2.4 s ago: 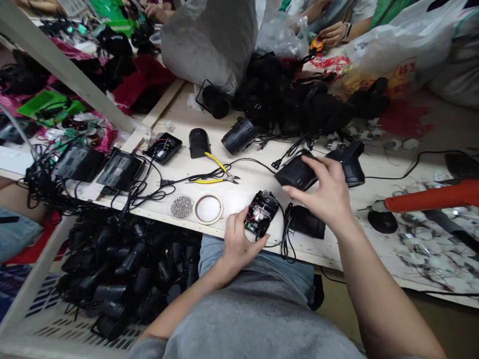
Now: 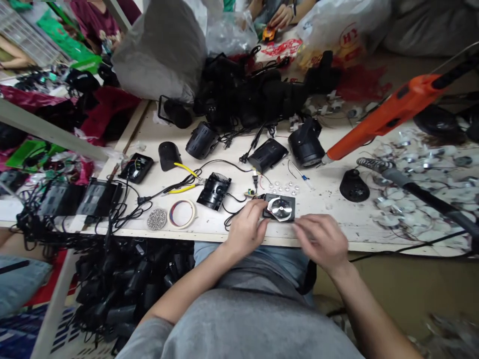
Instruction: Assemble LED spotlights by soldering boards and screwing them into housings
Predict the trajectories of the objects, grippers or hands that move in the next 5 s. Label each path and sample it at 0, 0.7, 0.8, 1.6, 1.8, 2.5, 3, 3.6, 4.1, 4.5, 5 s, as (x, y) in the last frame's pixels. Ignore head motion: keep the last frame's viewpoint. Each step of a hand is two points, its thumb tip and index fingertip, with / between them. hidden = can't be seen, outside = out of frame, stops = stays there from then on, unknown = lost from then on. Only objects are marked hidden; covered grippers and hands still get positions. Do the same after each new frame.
soldering iron: (421, 193) (443, 204) (453, 225) (321, 242) (297, 215) (304, 212) (305, 213) (332, 231) (341, 288) (332, 276) (329, 275)
left hand: (266, 217)/(270, 204) (261, 211)/(269, 205) (262, 211)/(267, 208) (269, 210)/(267, 203) (264, 207)/(269, 203) (266, 204)/(269, 204) (269, 208)/(271, 209) (277, 220)/(272, 221) stops
right hand: (299, 222)/(299, 221) (416, 192)/(421, 180) (424, 219)/(434, 202) (301, 239)/(301, 229) (276, 220)/(283, 205) (282, 212)/(292, 197) (282, 211)/(293, 196) (311, 226)/(313, 207) (318, 263)/(312, 254) (310, 253)/(302, 242) (307, 252)/(299, 244)

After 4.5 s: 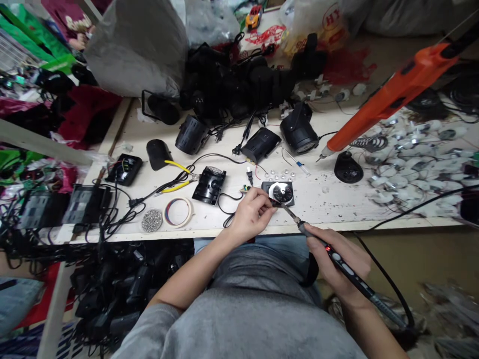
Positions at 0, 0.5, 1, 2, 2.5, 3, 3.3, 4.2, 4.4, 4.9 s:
soldering iron: (335, 256) (331, 256) (329, 254) (359, 259) (369, 243) (363, 243) (366, 242) (367, 243) (367, 246) (340, 247)
short thin red wire: hidden hidden hidden hidden hidden hidden hidden (278, 113) (271, 90) (254, 193)
left hand: (276, 209)/(271, 210) (275, 209)/(271, 210) (276, 210)/(271, 211) (270, 214)/(270, 213) (257, 186)/(256, 186) (269, 116)/(273, 118) (272, 121)/(274, 123) (271, 114)/(275, 113) (274, 103)/(270, 109) (262, 206)/(254, 205)
right hand: (310, 237)/(302, 226) (307, 236)/(299, 229) (307, 236)/(299, 226) (331, 237)/(328, 227) (342, 225)/(340, 217) (342, 229)/(339, 221) (346, 231)/(343, 223) (346, 227)/(340, 220) (343, 229)/(340, 221) (317, 228)/(311, 221)

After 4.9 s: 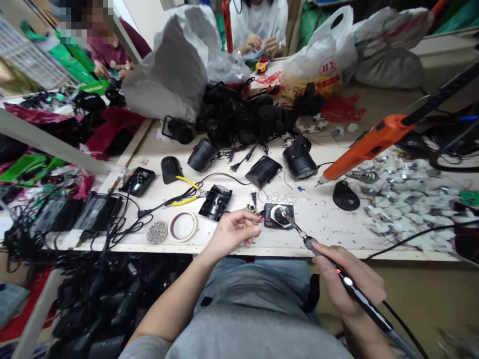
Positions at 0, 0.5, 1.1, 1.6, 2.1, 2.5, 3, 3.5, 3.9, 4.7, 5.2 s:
soldering iron: (339, 273) (398, 257) (371, 246) (376, 246) (358, 308) (336, 296) (329, 288) (327, 285) (328, 286) (328, 284) (337, 293)
short thin red wire: (259, 214) (265, 219) (270, 228) (272, 221) hidden hidden hidden hidden hidden hidden hidden
left hand: (266, 227)/(258, 225) (272, 228)/(261, 230) (273, 232)/(267, 235) (270, 224)/(268, 228) (272, 224)/(271, 228) stops
right hand: (317, 253)/(311, 245) (373, 228)/(370, 222) (354, 225)/(351, 220) (360, 228)/(358, 223) (331, 279)/(326, 271) (311, 266)/(303, 260) (307, 262)/(300, 255) (305, 261)/(299, 252) (306, 262)/(300, 255) (306, 260)/(300, 254) (315, 267)/(309, 262)

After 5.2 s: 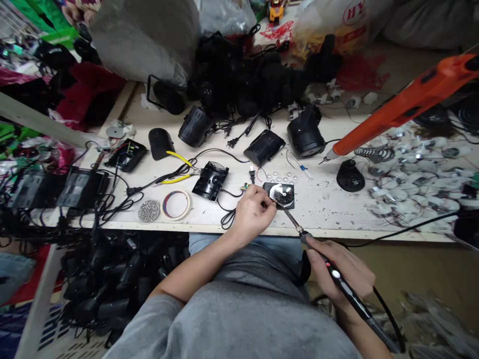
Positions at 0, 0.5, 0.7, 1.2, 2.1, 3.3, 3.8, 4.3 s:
soldering iron: (333, 272) (331, 273) (331, 272) (323, 261) (327, 266) (414, 172) stops
orange electric screwdriver: (402, 106) (402, 106) (402, 106) (402, 106) (402, 106) (402, 106) (409, 122) (420, 165)
left hand: (271, 203)/(272, 208) (269, 205)/(269, 210) (269, 204)/(271, 209) (269, 205)/(271, 209) (269, 205)/(271, 210) (273, 205)/(266, 191) (284, 209)/(284, 186) (287, 211)/(281, 189)
right hand: (312, 247)/(306, 242) (309, 248)/(303, 243) (309, 246)/(302, 241) (301, 238)/(296, 232) (304, 241)/(299, 234) (333, 180)/(347, 177) (352, 138)/(385, 112) outside/(357, 143)

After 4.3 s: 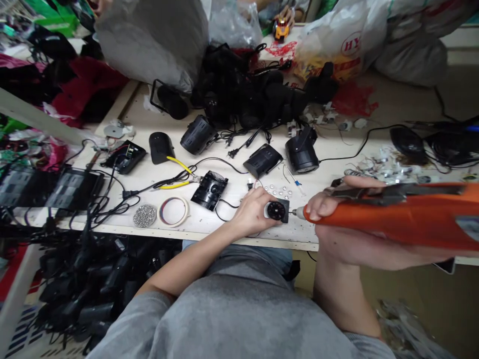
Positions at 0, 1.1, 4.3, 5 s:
round black lens disc: (276, 210) (276, 211) (184, 215) (184, 213)
orange electric screwdriver: (397, 214) (381, 214) hidden (381, 215)
left hand: (281, 224)/(276, 203) (280, 222)/(279, 206) (192, 218)/(180, 203) (263, 220)/(259, 201)
right hand: outside/(348, 182) (430, 241)/(318, 190) unknown

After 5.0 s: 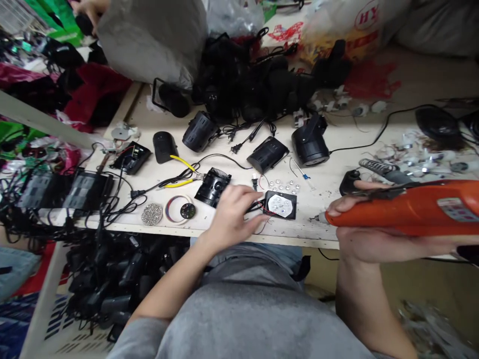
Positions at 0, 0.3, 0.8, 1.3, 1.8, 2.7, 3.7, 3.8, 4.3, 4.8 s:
white LED board with motor: (280, 205) (286, 207) (275, 204) (288, 202) (282, 203) (283, 201) (280, 201) (282, 204) (284, 204) (289, 202)
orange electric screwdriver: (404, 208) (418, 208) (400, 205) (403, 210) (372, 207) (368, 206) (399, 210) (399, 210) (393, 207) (401, 204)
left hand: (268, 216)/(264, 196) (283, 219)/(287, 203) (284, 212)/(272, 198) (295, 207)/(292, 196) (279, 206)/(283, 194) (284, 206)/(279, 195) (286, 207)/(282, 196) (288, 207)/(283, 196) (288, 208)/(286, 195) (298, 218)/(304, 203)
right hand: outside/(360, 192) outside/(361, 192) (478, 234)/(354, 186) (463, 235)/(354, 187) (425, 239)/(327, 187) (421, 235)/(322, 188) (457, 243)/(343, 193) (454, 242)/(342, 191) (455, 241)/(336, 190) unknown

